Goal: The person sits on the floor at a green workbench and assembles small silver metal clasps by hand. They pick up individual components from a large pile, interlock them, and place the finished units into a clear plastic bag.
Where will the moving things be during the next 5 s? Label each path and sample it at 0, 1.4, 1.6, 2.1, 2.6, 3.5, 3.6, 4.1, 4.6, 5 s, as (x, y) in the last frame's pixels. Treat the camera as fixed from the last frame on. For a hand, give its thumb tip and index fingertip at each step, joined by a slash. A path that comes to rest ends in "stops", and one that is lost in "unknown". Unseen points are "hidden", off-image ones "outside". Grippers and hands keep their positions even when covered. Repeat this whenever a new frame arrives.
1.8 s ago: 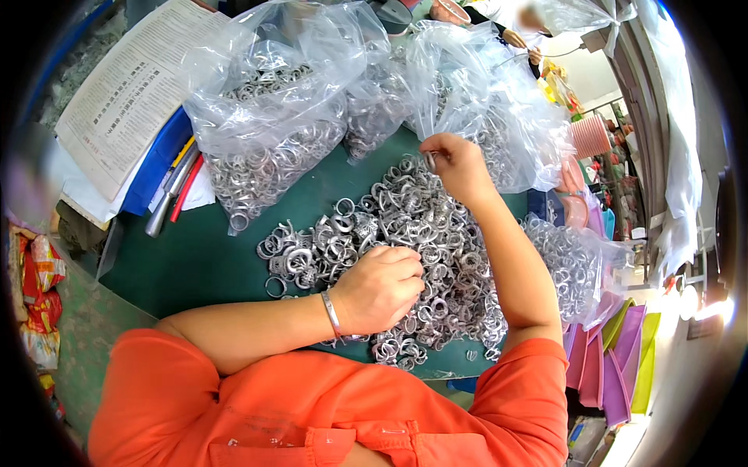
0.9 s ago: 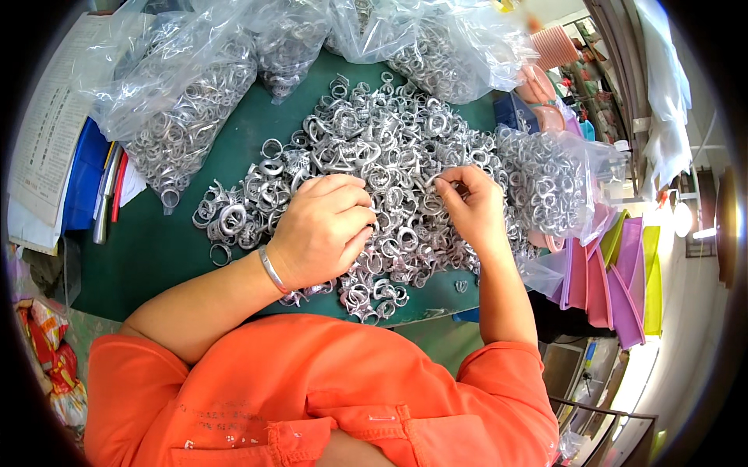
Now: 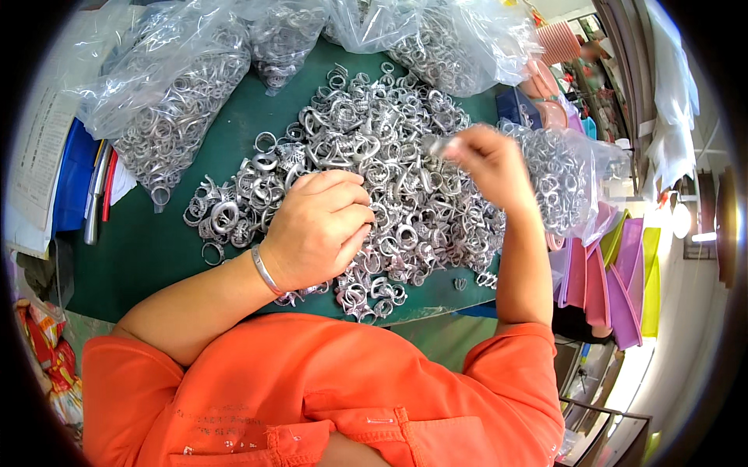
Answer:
silver ring clasp: hidden hidden hidden (492, 170) (387, 217) (375, 203) (370, 201) (382, 198) hidden hidden
left hand: (363, 227)/(368, 221) (362, 227)/(368, 220) (365, 226)/(366, 221) (362, 229)/(370, 214) (367, 224)/(376, 193) (356, 203)/(359, 185) (353, 199)/(356, 182) (358, 205)/(356, 182) (348, 206)/(356, 176) (340, 203)/(350, 179)
right hand: (449, 148)/(451, 143) (478, 155)/(478, 155) (468, 149)/(473, 152) (495, 164)/(489, 164) (391, 221)/(383, 208) (364, 224)/(377, 188) (359, 220)/(378, 188) (375, 221)/(392, 176) (462, 184)/(479, 163) (610, 169)/(616, 162)

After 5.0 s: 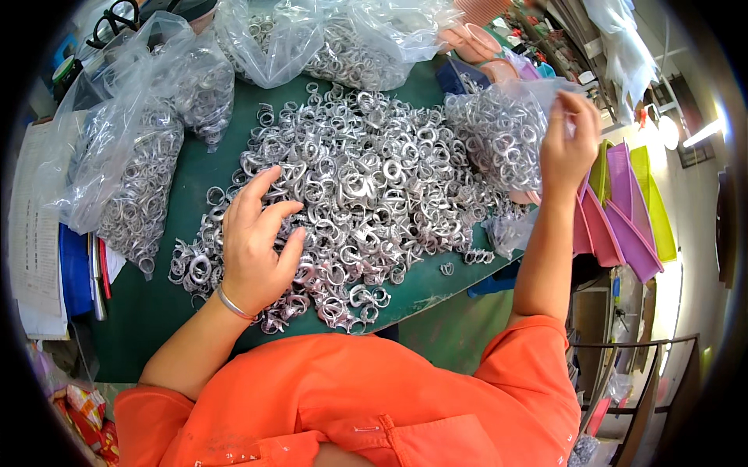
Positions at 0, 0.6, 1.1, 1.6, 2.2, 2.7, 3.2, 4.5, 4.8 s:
tangled bunch of silver rings: hidden hidden hidden (441, 121) (422, 124) hidden hidden hidden hidden
round silver ring: hidden hidden hidden hidden hidden (396, 173) (448, 185) hidden hidden
right hand: (558, 102)/(562, 91) (436, 139)/(441, 134) (420, 144)/(432, 129) (438, 130)/(439, 113) (460, 125)/(463, 115) (401, 178)/(404, 157) (455, 165)/(444, 147) (405, 188)/(404, 177) (445, 147)/(442, 147)

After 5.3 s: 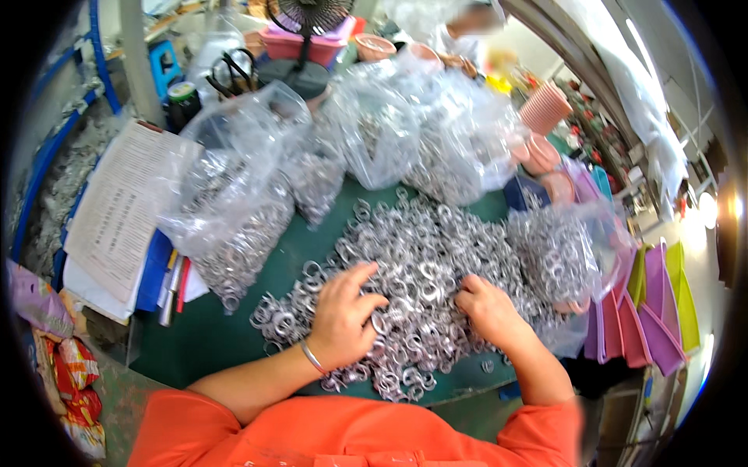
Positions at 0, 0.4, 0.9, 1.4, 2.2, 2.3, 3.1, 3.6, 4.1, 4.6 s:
small silver ring: hidden (467, 296) (496, 274) hidden hidden hidden hidden hidden hidden hidden
left hand: (368, 317)/(380, 303) (368, 317)/(381, 302) (367, 316)/(383, 302) (367, 318)/(379, 304) (365, 318)/(379, 302) (366, 318)/(380, 303) (368, 318)/(381, 304) (336, 273)/(343, 270) (402, 317)/(427, 280) (375, 280)/(386, 262)
right hand: (470, 307)/(466, 305) (473, 300)/(477, 295) (512, 262)/(500, 264) (606, 243)/(608, 244) (461, 309)/(465, 286) (461, 302)/(466, 286) (459, 304)/(467, 302) (456, 281)/(467, 275) (457, 280)/(460, 269) (475, 278)/(484, 270)

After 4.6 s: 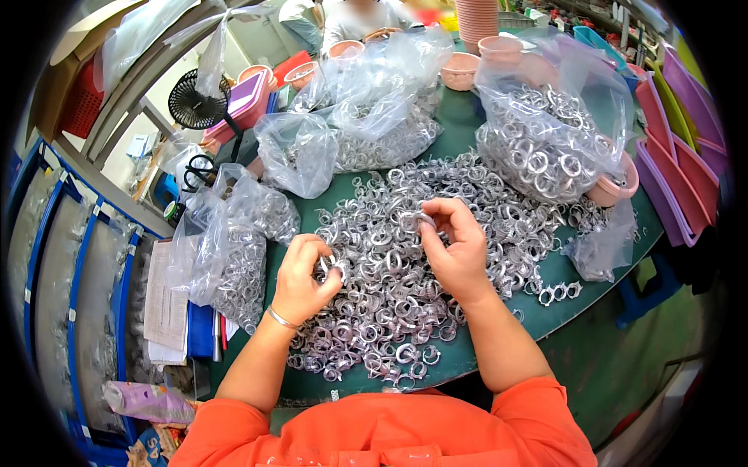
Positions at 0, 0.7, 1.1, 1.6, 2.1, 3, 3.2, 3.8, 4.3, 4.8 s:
thick smooth silver ring: (425, 219) (385, 260) (401, 270) (396, 258) (389, 263) (382, 275) (378, 276) (391, 259) hidden hidden
ribbed silver ring: hidden hidden (380, 269) (376, 256) (369, 260) (369, 263) (367, 263) (350, 266) (337, 268) (337, 250)
left hand: (331, 271)/(326, 252) (390, 279)/(381, 245) (377, 279)/(375, 250) (377, 285)/(368, 245) (369, 270)/(369, 247) (361, 268)/(367, 248) (359, 268)/(368, 244) (365, 314)/(363, 287) (340, 255)/(335, 248) (333, 246)/(333, 234)
right hand: (425, 225)/(425, 213) (398, 265)/(384, 250) (385, 286)/(385, 256) (388, 273)/(385, 243) (384, 278)/(383, 253) (385, 286)/(381, 265) (386, 286)/(380, 263) (405, 255)/(401, 247) (396, 258)/(391, 245) (388, 267)/(387, 260)

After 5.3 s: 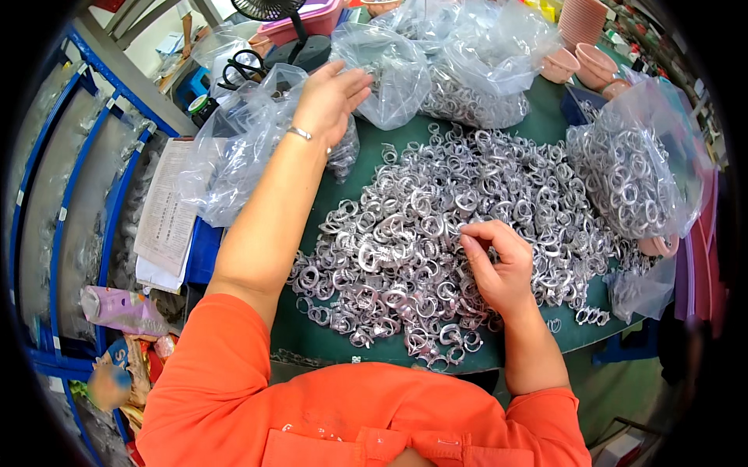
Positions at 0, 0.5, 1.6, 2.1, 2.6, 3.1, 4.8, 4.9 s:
beaded silver ring: hidden hidden (462, 245) (456, 254) (447, 265) (455, 252) (462, 246) (462, 246)
left hand: (358, 65)/(359, 64) (411, 188)/(411, 171) (439, 264)/(443, 223) (434, 257)/(445, 231) (430, 256)/(437, 232) (438, 267)/(441, 239) (442, 281)/(438, 255) (442, 278)/(439, 251)
right hand: (467, 237)/(467, 232) (466, 238)/(466, 229) (471, 250)/(471, 231) (448, 267)/(457, 238) (440, 278)/(453, 255) (458, 265)/(467, 245) (459, 260)/(464, 242) (460, 258)/(467, 243)

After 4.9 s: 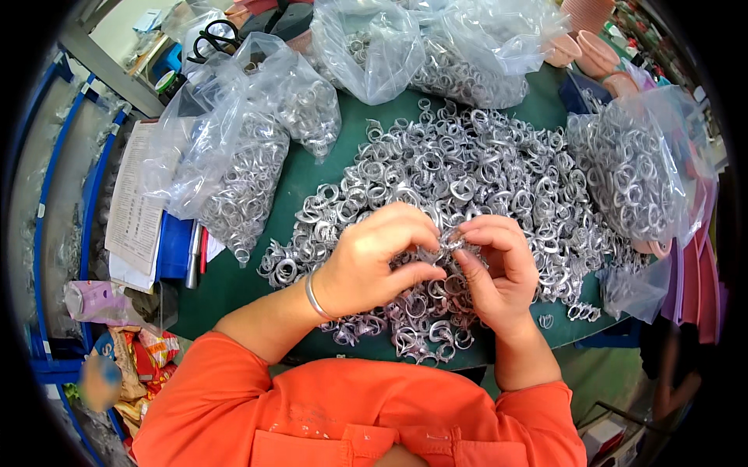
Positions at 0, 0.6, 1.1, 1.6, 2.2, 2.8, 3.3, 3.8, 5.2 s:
wide patterned silver ring: (445, 245) (433, 251) (434, 263) (438, 245) hidden hidden hidden hidden hidden
beaded silver ring: (458, 242) (456, 244) (456, 245) (479, 225) (476, 225) (495, 227) hidden hidden hidden
left hand: (434, 276)/(432, 247) (428, 265)/(425, 247) (423, 277)/(419, 267) (421, 242)/(421, 239) (329, 49)/(336, 51) (396, 258)/(408, 225) (394, 270)/(398, 254) (396, 274)/(395, 258) (387, 271)/(390, 255)
right hand: (455, 255)/(463, 239) (452, 254)/(457, 240) (449, 261)/(462, 250) (468, 240)/(482, 226) (464, 240)/(475, 228) (510, 212)/(495, 201) (540, 11)/outside (501, 137)/(509, 129) (537, 179)/(527, 169)

